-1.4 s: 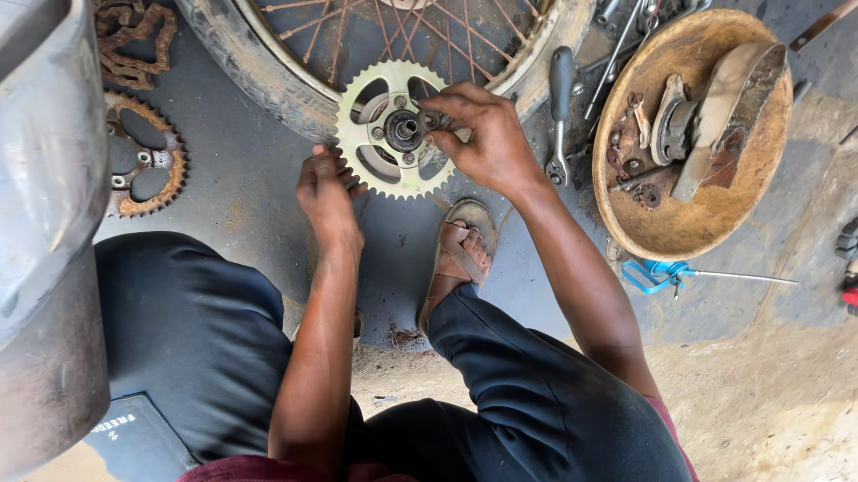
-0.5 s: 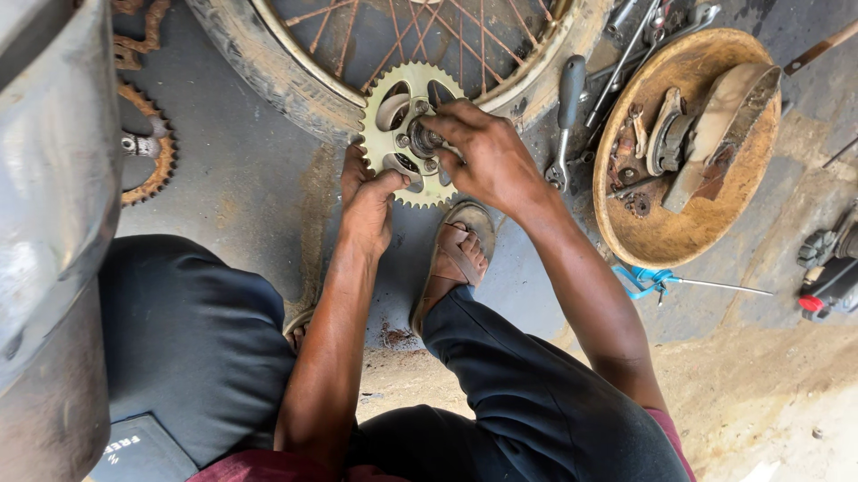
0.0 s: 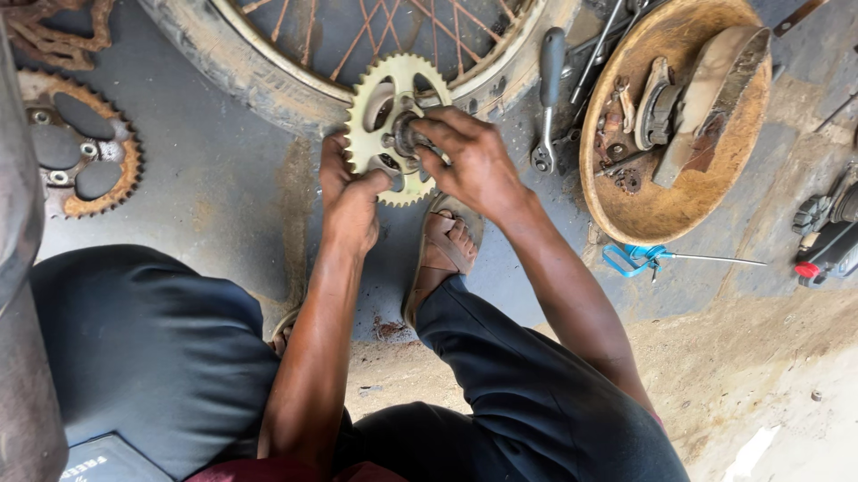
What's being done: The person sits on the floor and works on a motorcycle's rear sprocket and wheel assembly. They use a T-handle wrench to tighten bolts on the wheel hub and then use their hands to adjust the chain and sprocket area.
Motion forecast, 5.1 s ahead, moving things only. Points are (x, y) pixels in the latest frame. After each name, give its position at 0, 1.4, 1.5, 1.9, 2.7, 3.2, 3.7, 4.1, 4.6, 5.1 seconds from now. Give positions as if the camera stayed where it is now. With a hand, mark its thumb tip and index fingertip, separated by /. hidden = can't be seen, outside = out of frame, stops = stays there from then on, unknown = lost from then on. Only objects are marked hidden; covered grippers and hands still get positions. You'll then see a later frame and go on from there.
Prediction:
gold rear sprocket with hub: (399, 130) (408, 142) (401, 136) (371, 119) (444, 173) (458, 188) (480, 183) (556, 157) (690, 152) (804, 100)
left hand: (383, 176)/(361, 130) (366, 187)/(365, 186) (362, 186)/(363, 174) (344, 174)/(346, 141) (406, 199)/(404, 179) (440, 178)/(395, 144) (457, 164)/(455, 150) (381, 80)/(381, 73) outside (501, 100)/(495, 49)
right hand: (419, 149)/(412, 119) (570, 174)/(503, 135) (508, 166)/(484, 144) (507, 196)/(501, 190) (502, 183)/(485, 161) (494, 208)/(475, 170) (508, 209)/(497, 180) (569, 187)/(586, 164) (686, 187)/(711, 177) (762, 145)/(789, 142)

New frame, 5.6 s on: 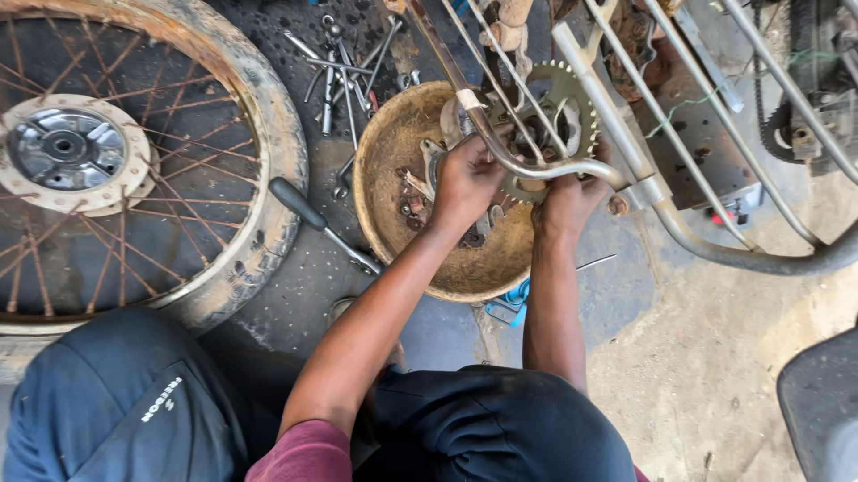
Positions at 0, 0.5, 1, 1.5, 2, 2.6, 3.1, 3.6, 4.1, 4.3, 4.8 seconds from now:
gold rear sprocket with hub: (543, 131) (530, 146) (534, 149) (548, 126) (569, 68) (565, 66) (558, 65) (554, 70) (550, 68) (552, 67) (543, 100)
left hand: (509, 163)/(510, 134) (500, 163)/(505, 150) (506, 165)/(501, 155) (301, 211)/(319, 162) (318, 207)/(321, 184) (323, 204)/(320, 185) (328, 206)/(328, 184) (332, 206)/(332, 183) (334, 205)/(330, 182) (333, 208)/(332, 184) (322, 212)/(315, 190)
right hand: (559, 157)/(596, 134) (540, 180)/(583, 147) (542, 180)/(574, 150) (550, 165)/(597, 133) (574, 111)/(606, 91) (574, 103)/(618, 71) (568, 104)/(616, 71) (558, 111)/(608, 82) (552, 125)/(612, 83) (550, 122)/(614, 81) (531, 135)/(606, 91)

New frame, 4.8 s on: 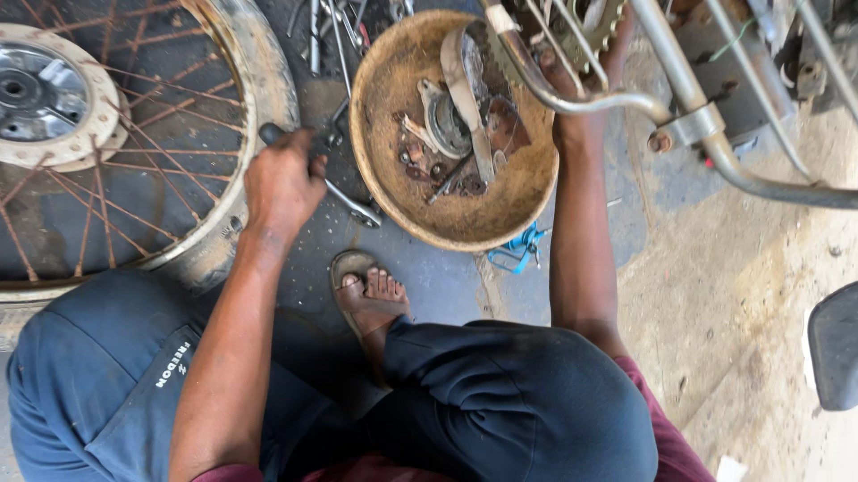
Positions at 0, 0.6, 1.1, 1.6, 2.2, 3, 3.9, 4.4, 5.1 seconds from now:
gold rear sprocket with hub: (556, 27) outside outside outside outside outside outside outside outside
curved metal cover: (466, 96) (466, 96) (496, 118) (478, 115) (474, 109) (464, 90) (543, 77) stops
left hand: (318, 159)/(309, 135) (310, 162)/(296, 139) (311, 162)/(299, 139) (308, 165)/(298, 141) (312, 168)/(300, 142) (326, 170)/(316, 148) (408, 156)/(411, 118) (452, 61)/(446, 25) (505, 11)/outside
right hand: (543, 67)/(626, 15) (482, 207)/(461, 194) (521, 187)/(521, 154) (495, 182)/(490, 139) (480, 158)/(494, 154) (460, 166)/(475, 152) (412, 141)/(404, 119) (549, 120)/(557, 107) (545, 58)/outside

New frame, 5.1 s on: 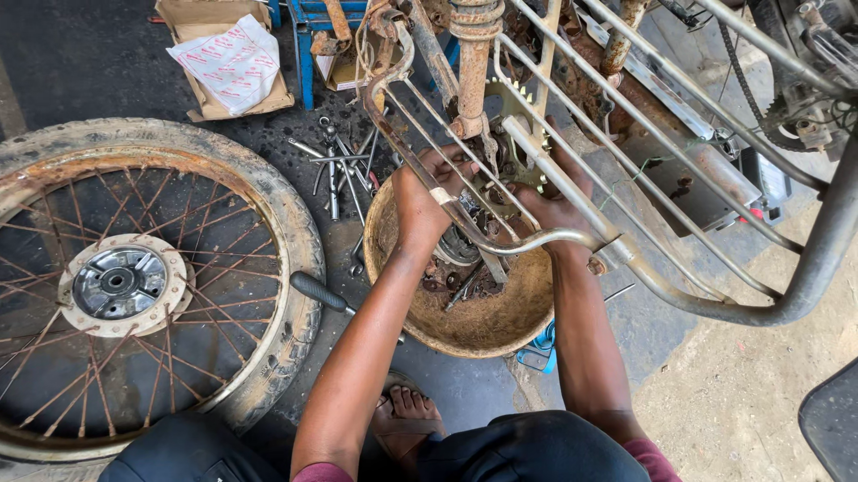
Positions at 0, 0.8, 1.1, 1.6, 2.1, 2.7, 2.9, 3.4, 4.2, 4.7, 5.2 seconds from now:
gold rear sprocket with hub: (516, 141) (511, 146) (512, 143) (514, 143) (518, 138) (516, 186) (512, 201) stops
rusty chain adjuster: hidden hidden hidden hidden hidden hidden hidden hidden (435, 290) (422, 300) (409, 306)
left hand: (474, 166)/(465, 149) (468, 178)/(468, 162) (465, 181)/(474, 170) (467, 176)/(483, 176) (470, 172)/(462, 150) (336, 354)/(332, 345) (342, 367)/(334, 354) (355, 347)/(340, 339) (395, 332)/(391, 319) (418, 336)/(414, 325) (392, 327)/(390, 319)
right hand: (516, 193)/(548, 126) (515, 189)/(547, 120) (515, 191)/(542, 122) (514, 186)/(552, 128) (518, 193)/(558, 127) (542, 191)/(583, 150) (552, 239)/(568, 223) (458, 297)/(445, 280) (447, 295)/(445, 282) (429, 303)/(428, 280) (428, 298)/(423, 279)

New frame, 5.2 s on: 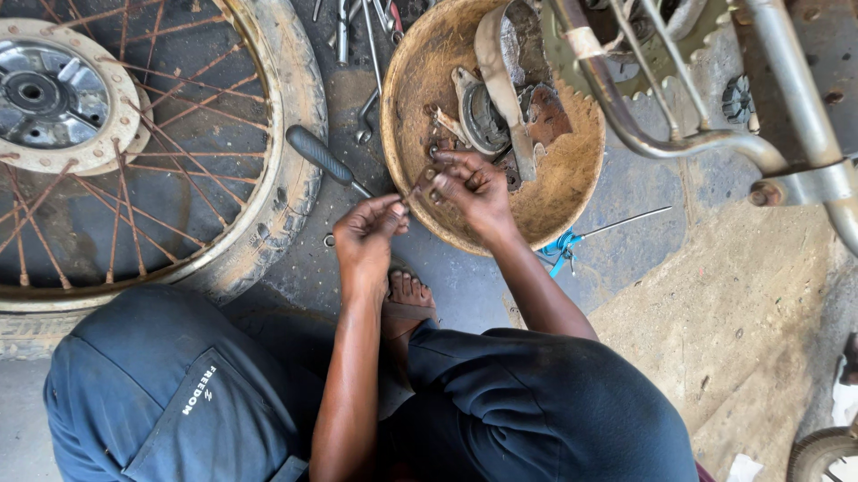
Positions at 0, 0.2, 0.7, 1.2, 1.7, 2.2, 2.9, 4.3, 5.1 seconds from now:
rusty chain adjuster: (421, 186) (391, 175) (377, 178) (377, 174) (372, 175) (377, 177) (373, 180) (455, 224) (265, 171)
curved metal cover: (504, 87) (504, 87) (504, 87) (504, 87) (546, 121) (508, 84) (510, 86) (523, 91) (523, 91)
left hand: (401, 207)/(398, 197) (376, 205)/(374, 196) (363, 205)/(359, 197) (362, 205)/(358, 197) (358, 205)/(354, 196) (364, 205)/(360, 195) (363, 208)/(359, 199) (422, 233)/(432, 218) (280, 180)/(279, 177)
right hand: (442, 180)/(440, 157) (487, 162)/(480, 144) (496, 141)/(491, 139) (529, 211)/(528, 209) (547, 186)/(560, 155) (506, 122)/(523, 90) (525, 117)/(526, 111) (475, 220)/(473, 217) (414, 79)/(410, 71)

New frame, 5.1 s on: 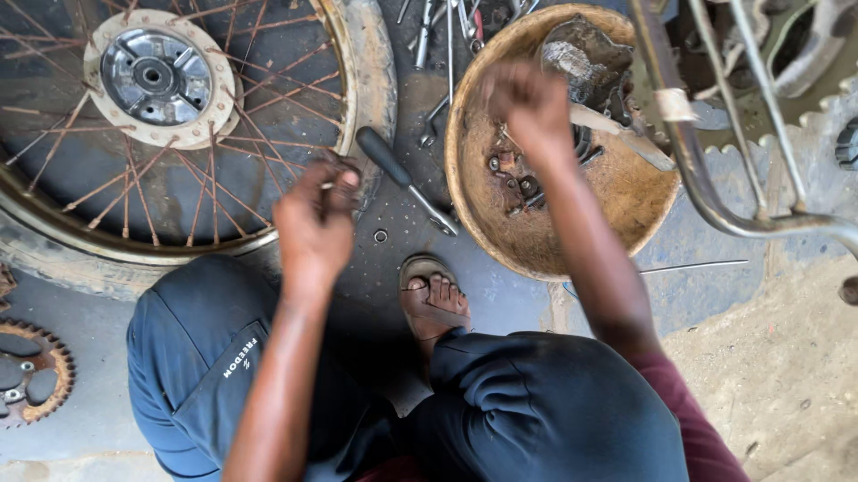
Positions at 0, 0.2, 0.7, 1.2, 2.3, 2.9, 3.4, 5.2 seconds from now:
rusty chain adjuster: (335, 167) (286, 161) (306, 161) (314, 154) (273, 157) (256, 155) (252, 158) outside
T-handle socket wrench: (450, 54) (450, 54) (450, 54) (425, 3) outside (466, 1) (466, 22) hidden
left hand: (348, 178)/(347, 175) (314, 170)/(316, 163) (312, 182)/(309, 164) (314, 178)/(310, 157) (273, 213)/(260, 160) (254, 193)/(248, 165) (248, 185)/(240, 161) outside
right hand: (490, 91)/(487, 82) (474, 18)/(472, 4) (491, 37)/(495, 30) outside outside outside outside outside

